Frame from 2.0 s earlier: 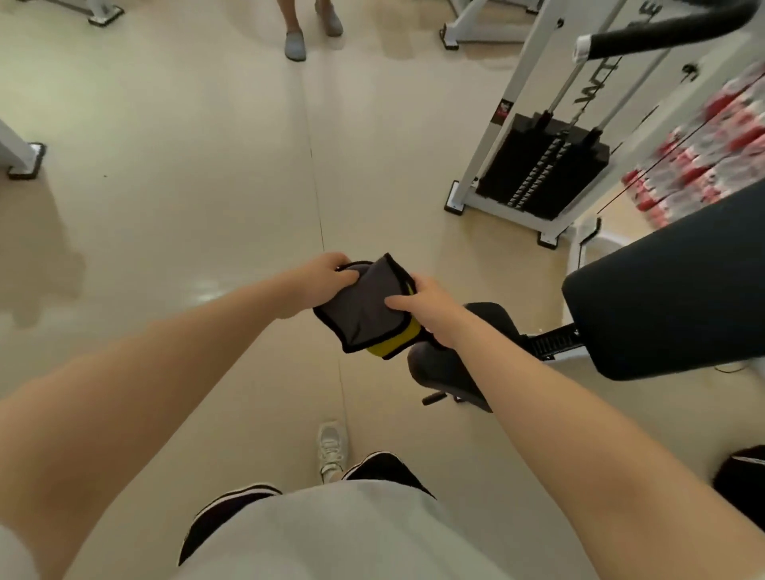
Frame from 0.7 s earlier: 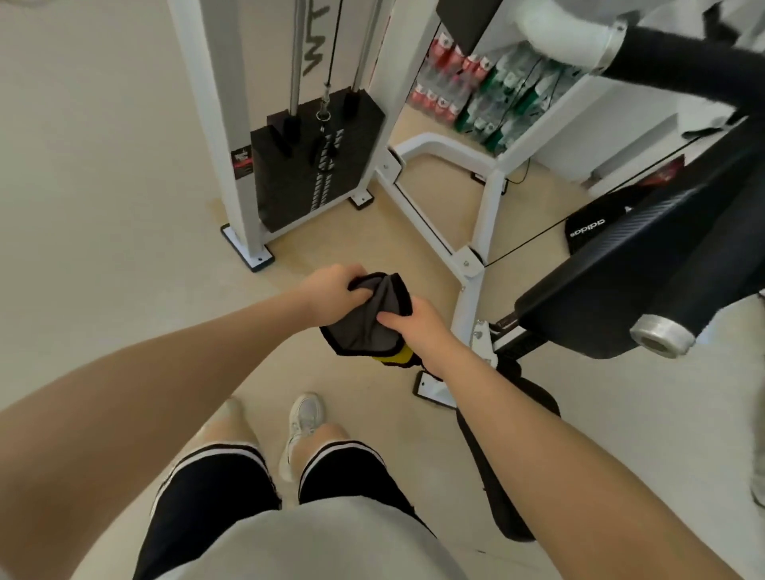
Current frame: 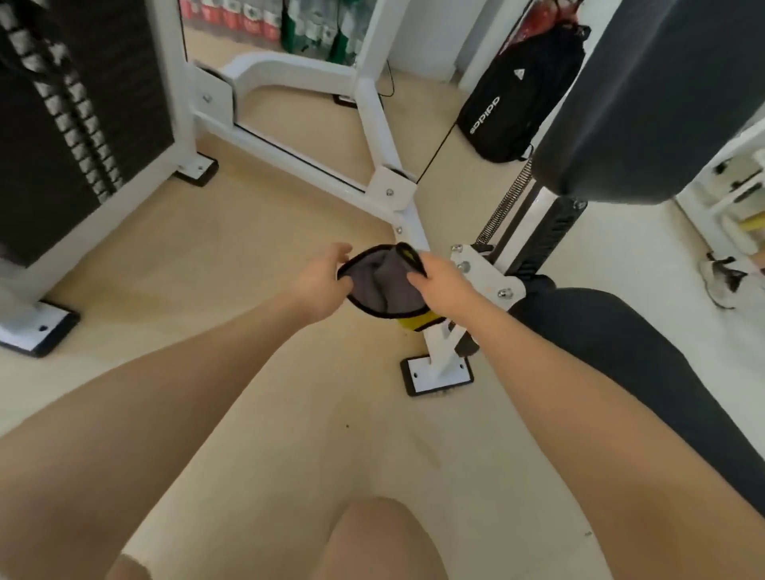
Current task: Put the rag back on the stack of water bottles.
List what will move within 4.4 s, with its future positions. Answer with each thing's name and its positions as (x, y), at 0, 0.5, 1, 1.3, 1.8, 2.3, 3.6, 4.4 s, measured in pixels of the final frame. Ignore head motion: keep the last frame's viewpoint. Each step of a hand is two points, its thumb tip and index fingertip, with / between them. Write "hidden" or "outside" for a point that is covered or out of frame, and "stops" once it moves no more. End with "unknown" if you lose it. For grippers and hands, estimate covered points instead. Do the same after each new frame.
gray and yellow rag: (385, 285) (467, 269) (461, 287) (478, 293) (507, 229) (473, 268) (439, 332) (431, 356)
left hand: (347, 276)/(349, 247) (415, 299)/(427, 274) (436, 288)/(453, 254) (438, 290)/(459, 258) (445, 293)/(459, 260) (424, 328)/(437, 300) (393, 364)/(411, 346) (343, 382)/(353, 347)
right hand: (408, 270)/(405, 264) (467, 292)/(458, 282) (468, 306)/(462, 302) (476, 297)/(492, 302) (512, 256)/(523, 252) (479, 292)/(468, 287) (456, 339)/(461, 334) (439, 379)/(434, 359)

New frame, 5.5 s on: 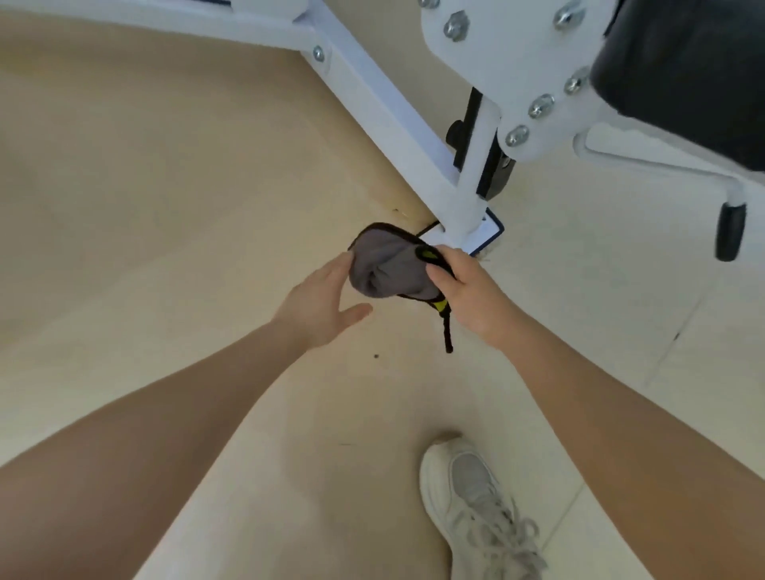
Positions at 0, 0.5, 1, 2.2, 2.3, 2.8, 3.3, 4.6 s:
gray and yellow rag: (397, 267) (597, 469) hidden hidden hidden hidden hidden hidden
left hand: (369, 297)/(351, 241) (689, 422)/(638, 361) unknown
right hand: (423, 266)/(410, 259) (584, 389)/(555, 368) unknown

